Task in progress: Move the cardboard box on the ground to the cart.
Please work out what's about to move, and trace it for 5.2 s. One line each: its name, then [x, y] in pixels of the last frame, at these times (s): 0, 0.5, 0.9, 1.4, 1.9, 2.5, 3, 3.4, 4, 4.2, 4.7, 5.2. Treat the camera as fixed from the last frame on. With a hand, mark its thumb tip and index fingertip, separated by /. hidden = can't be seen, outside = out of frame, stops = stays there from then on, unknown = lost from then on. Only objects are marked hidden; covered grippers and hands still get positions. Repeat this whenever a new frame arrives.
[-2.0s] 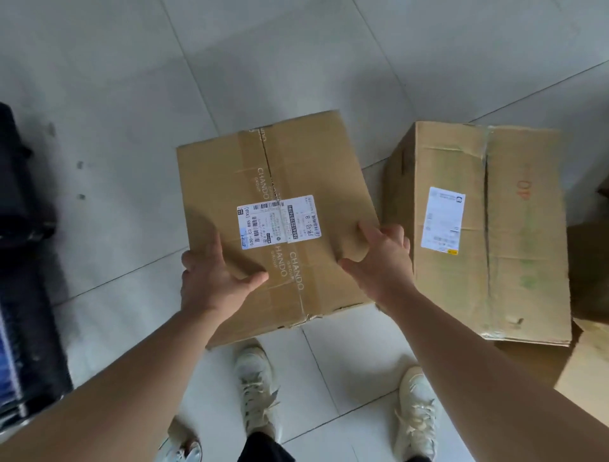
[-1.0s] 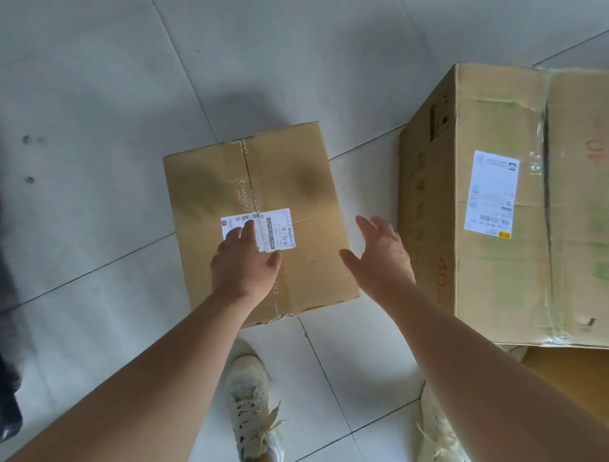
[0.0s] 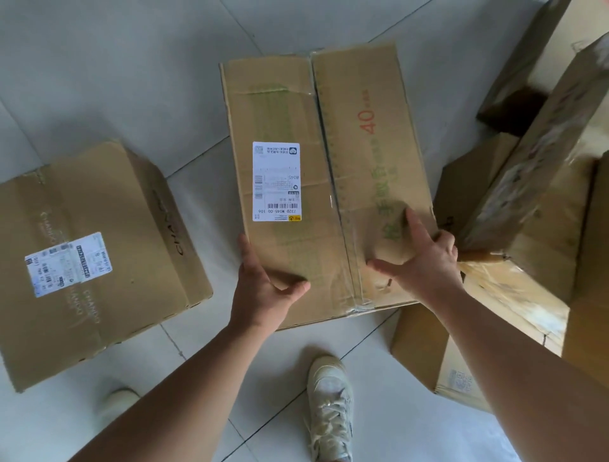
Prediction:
cardboard box with red 40 and green print: [328, 186] [303, 173] hidden hidden hidden hidden hidden hidden hidden hidden hidden hidden
left hand: [311, 281]/[241, 231] [243, 244]/[149, 169] unknown
right hand: [367, 261]/[412, 205] [357, 198]/[414, 133] unknown

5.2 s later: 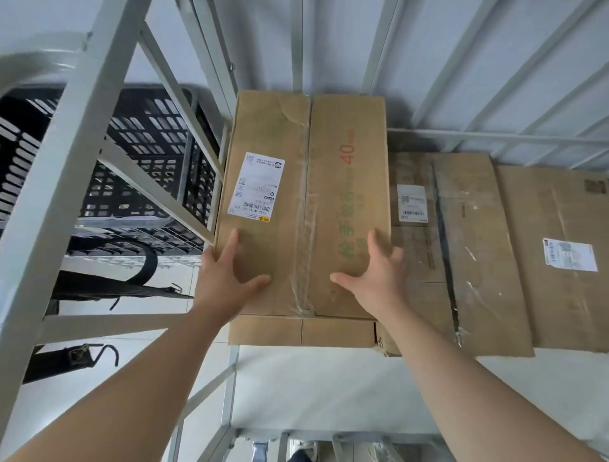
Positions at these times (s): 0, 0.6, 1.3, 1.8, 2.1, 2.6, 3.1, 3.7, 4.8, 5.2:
cardboard box with red 40 and green print: [304, 205] [290, 207] stops
left hand: [269, 276]/[234, 227] [304, 275]/[291, 258] unknown
right hand: [330, 274]/[374, 228] [386, 273]/[411, 235] unknown

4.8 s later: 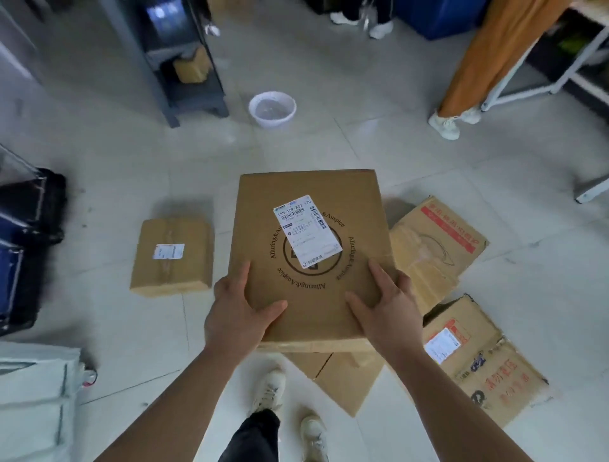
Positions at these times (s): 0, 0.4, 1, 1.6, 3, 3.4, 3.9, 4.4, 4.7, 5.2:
cardboard box with round logo and pink THINKBIG tape: [311, 252] [108, 327] hidden hidden hidden hidden outside outside outside outside
left hand: [283, 299]/[243, 255] [89, 422]/outside unknown
right hand: [348, 291]/[371, 257] [180, 348]/[195, 275] unknown

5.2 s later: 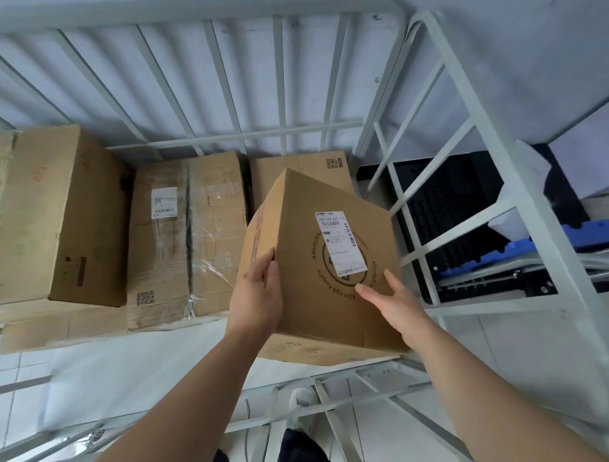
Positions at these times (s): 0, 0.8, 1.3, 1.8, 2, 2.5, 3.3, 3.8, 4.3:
cardboard box with round logo and pink THINKBIG tape: [325, 267] [326, 264] [328, 264] [317, 248] [317, 249] [324, 271] [335, 323] [335, 336] [334, 340]
left hand: [270, 259]/[274, 243] [294, 267]/[281, 248] [298, 260]/[262, 234] [286, 275]/[222, 271] [284, 275]/[219, 282] [278, 279]/[253, 288] [290, 298]/[264, 292] [300, 330]/[265, 292] [297, 326]/[272, 287]
right hand: [354, 284]/[384, 267] [321, 250]/[370, 238] [365, 272]/[391, 240] [352, 266]/[386, 235] [337, 253]/[374, 209] [344, 241]/[365, 210] [358, 307]/[393, 311] [363, 330]/[384, 324] [359, 329]/[367, 283]

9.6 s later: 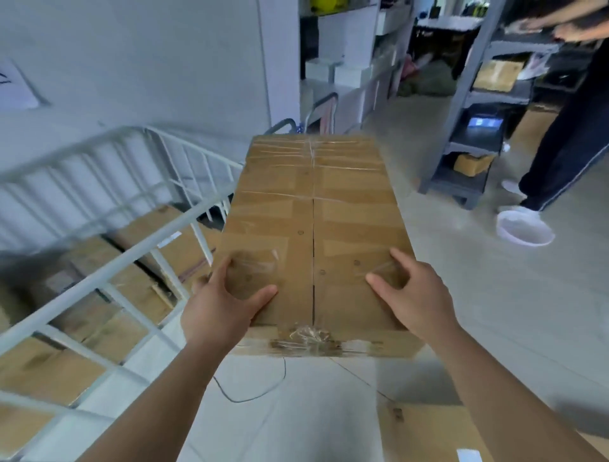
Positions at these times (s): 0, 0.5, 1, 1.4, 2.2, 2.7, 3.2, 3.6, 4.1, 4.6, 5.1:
long cardboard box covered in clear tape: [314, 240] [116, 267] [32, 224] [9, 208] [52, 235] [67, 259] [70, 270] [69, 269] [64, 265] stops
left hand: [276, 286]/[231, 254] [34, 328]/outside outside outside [28, 245]/outside [59, 279]/[27, 292] [74, 301]/[35, 311] [71, 301]/[44, 310] [29, 237]/[21, 239] [38, 182]/[38, 184] [173, 171]/[179, 167]
right hand: [367, 272]/[391, 244] [165, 274]/[196, 237] [79, 204]/[101, 182] [48, 182]/[65, 168] [76, 216]/[89, 208] [98, 249]/[106, 238] [108, 270]/[111, 255] [109, 267]/[111, 257] [70, 213]/[70, 207] [73, 162]/[84, 154] [206, 180]/[218, 173]

